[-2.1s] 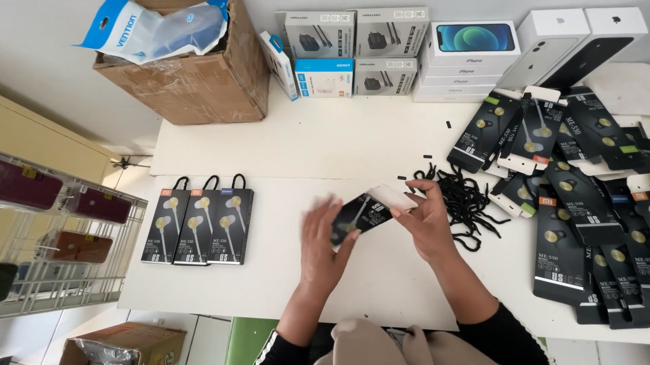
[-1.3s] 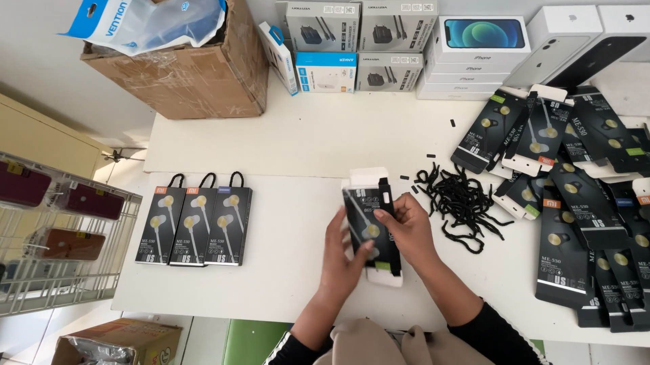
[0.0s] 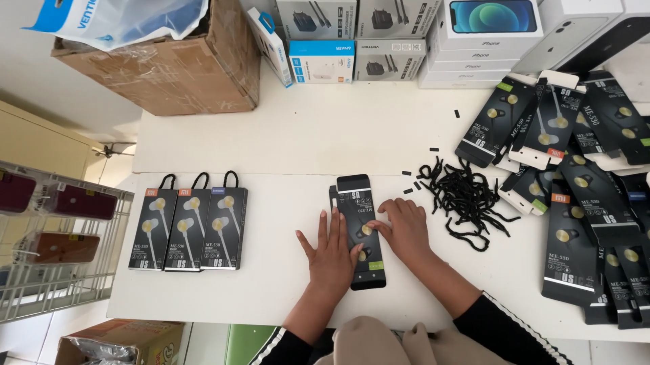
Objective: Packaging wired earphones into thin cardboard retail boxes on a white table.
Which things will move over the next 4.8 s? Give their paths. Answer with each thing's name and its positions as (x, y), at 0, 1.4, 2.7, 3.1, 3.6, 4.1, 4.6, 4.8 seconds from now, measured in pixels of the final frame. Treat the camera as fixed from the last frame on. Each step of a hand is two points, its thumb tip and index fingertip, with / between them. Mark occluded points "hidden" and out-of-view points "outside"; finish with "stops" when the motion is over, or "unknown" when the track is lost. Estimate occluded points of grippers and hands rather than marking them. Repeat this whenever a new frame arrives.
black earphone box with green label: (359, 232) (358, 233) (360, 232) (359, 230) (354, 229) (362, 225) (371, 224) (372, 229)
left hand: (362, 244)/(342, 218) (375, 262)/(343, 220) (377, 260)/(343, 219) (379, 258)/(341, 216) (382, 246)/(344, 200) (359, 255)/(319, 209) (359, 254)/(356, 223) (359, 250)/(358, 223)
right hand: (371, 222)/(382, 211) (345, 204)/(338, 194) (365, 203)/(360, 192) (364, 191)/(367, 170) (365, 241)/(355, 220) (391, 237)/(389, 220) (392, 235)/(410, 228) (387, 232)/(407, 221)

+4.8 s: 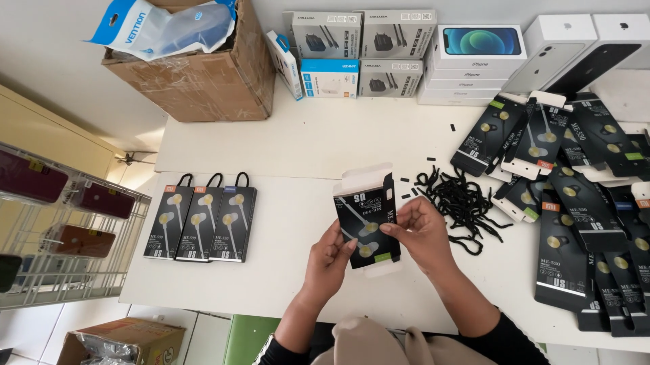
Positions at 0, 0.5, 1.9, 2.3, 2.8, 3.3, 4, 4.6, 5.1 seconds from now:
black earphone box with green label: (368, 222) (387, 223) (368, 233) (369, 255) (375, 261) (371, 261) (365, 204) (368, 269) (362, 259)
left hand: (355, 239)/(355, 216) (375, 253)/(369, 219) (363, 263)/(335, 216) (359, 279)/(346, 233) (366, 282)/(356, 234) (363, 255)/(360, 231) (342, 233)/(311, 227) (365, 265)/(346, 234) (358, 261)/(330, 223)
right hand: (382, 226)/(401, 217) (399, 195)/(414, 203) (389, 239)/(392, 199) (388, 259)/(386, 226) (393, 242)/(400, 190) (384, 242)/(382, 232) (394, 216)/(421, 190) (383, 244)/(389, 230) (381, 244)/(380, 230)

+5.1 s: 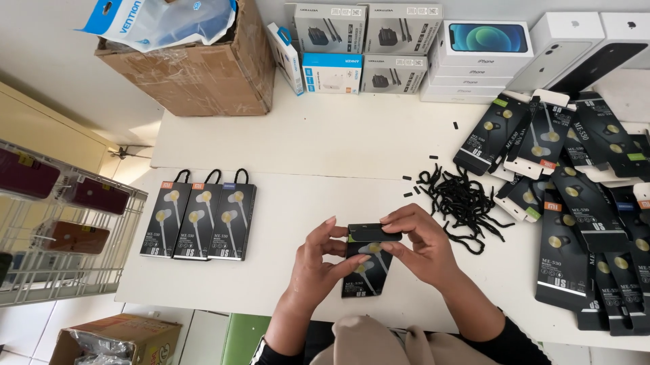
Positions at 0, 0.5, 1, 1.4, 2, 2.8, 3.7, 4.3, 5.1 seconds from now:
black earphone box with green label: (367, 261) (366, 256) (330, 216) (370, 213) (379, 259) (367, 257) (365, 260) (350, 272) (356, 267)
left hand: (362, 262)/(335, 223) (367, 260)/(359, 226) (301, 220)/(244, 204) (340, 230)/(274, 206) (375, 258)/(360, 233) (365, 257)/(356, 233) (328, 227)/(328, 202) (341, 228)/(361, 226) (360, 251)/(367, 251)
right hand: (386, 245)/(386, 231) (385, 238)/(382, 232) (378, 244)/(388, 197) (409, 222)/(447, 193) (398, 233)/(407, 215) (384, 236)/(377, 235) (368, 217)/(370, 208) (345, 221)/(342, 213) (355, 217)/(353, 207)

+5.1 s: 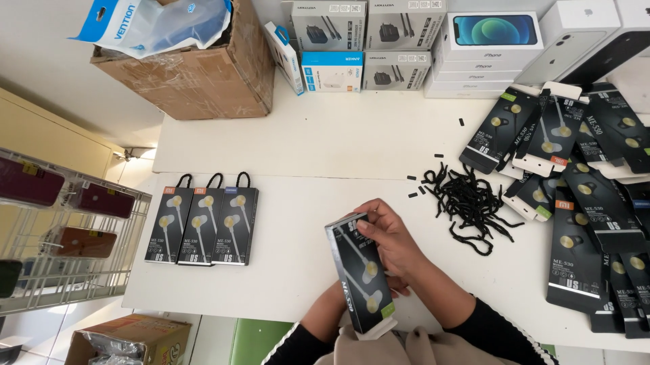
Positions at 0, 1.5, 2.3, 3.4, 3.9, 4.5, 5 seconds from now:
black earphone box with green label: (361, 275) (394, 254) (403, 255) (403, 255) (398, 254) (400, 286) (390, 240)
short black cord handle: hidden hidden hidden (440, 241) (464, 231) (433, 223) (417, 218)
left hand: (365, 256)/(372, 256) (415, 260)/(392, 207) (461, 213)/(467, 196) (418, 227)/(423, 227) (418, 257)/(410, 215) (396, 308)/(394, 241) (408, 262)/(394, 236)
right hand: (359, 224)/(356, 213) (407, 232)/(411, 216) (478, 197)/(478, 192) (459, 258)/(455, 255) (472, 232)/(473, 220) (424, 250)/(431, 246) (411, 252)/(413, 227)

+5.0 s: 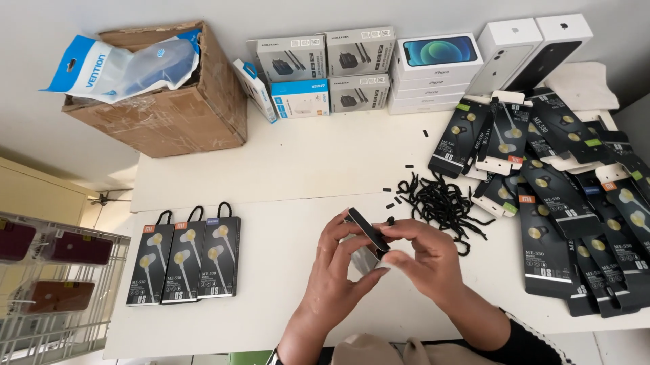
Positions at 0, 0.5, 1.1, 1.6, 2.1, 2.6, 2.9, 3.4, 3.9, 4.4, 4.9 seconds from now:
black earphone box with green label: (366, 246) (358, 245) (362, 247) (361, 251) (366, 265) (383, 281) (383, 278) (377, 261) (370, 252) (377, 255) (381, 269)
short black cord handle: (388, 223) (381, 222) (383, 222) (388, 227) (390, 237) (391, 261) (385, 266) (392, 249) (381, 247) (379, 245) (383, 259)
left hand: (385, 266)/(368, 242) (361, 246)/(362, 246) (358, 248)/(360, 252) (349, 248)/(352, 251) (385, 279)/(360, 250) (383, 299)/(363, 257) (391, 301)/(368, 258) (396, 279)/(379, 255) (372, 251)/(369, 252) (396, 283)/(369, 247) (389, 282)/(375, 247)
right hand: (386, 256)/(385, 232) (386, 247)/(376, 238) (385, 245)/(377, 252) (381, 246)/(374, 249) (398, 242)/(404, 230) (396, 251)/(395, 245) (392, 258)/(411, 258) (391, 268)/(389, 239) (387, 247)/(378, 247) (394, 236)/(389, 238) (388, 244)/(387, 242)

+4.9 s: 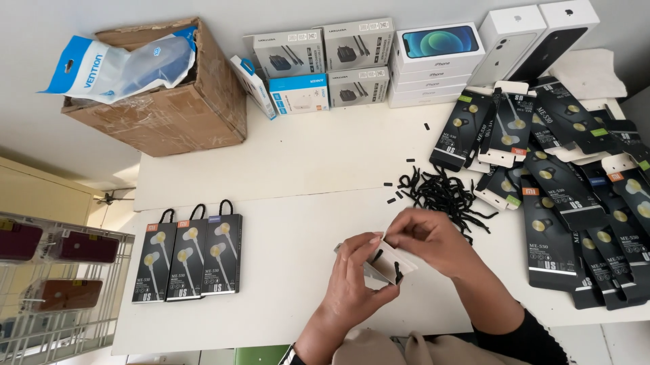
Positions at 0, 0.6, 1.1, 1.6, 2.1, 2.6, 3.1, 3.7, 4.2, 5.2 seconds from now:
black earphone box with green label: (382, 264) (382, 262) (375, 256) (372, 246) (373, 242) (369, 256) (368, 258) (373, 263) (376, 264) (366, 254)
short black cord handle: (384, 253) (390, 239) (393, 227) (379, 223) (383, 223) (378, 240) (374, 240) (376, 244) (376, 247) (373, 230)
left hand: (391, 276)/(376, 242) (395, 272)/(372, 253) (393, 263)/(372, 254) (392, 247)/(363, 239) (373, 250)/(370, 239) (366, 256)/(346, 238) (366, 261)/(348, 241) (363, 266)/(351, 247) (370, 270)/(348, 241) (364, 262)/(339, 247)
right hand: (389, 238)/(388, 237) (394, 231)/(394, 220) (396, 228)/(410, 220) (386, 254)/(394, 223) (381, 239)/(392, 223) (389, 241)/(384, 236) (382, 240)/(378, 236) (379, 239)/(379, 241) (378, 242)/(377, 244) (379, 257)/(379, 230)

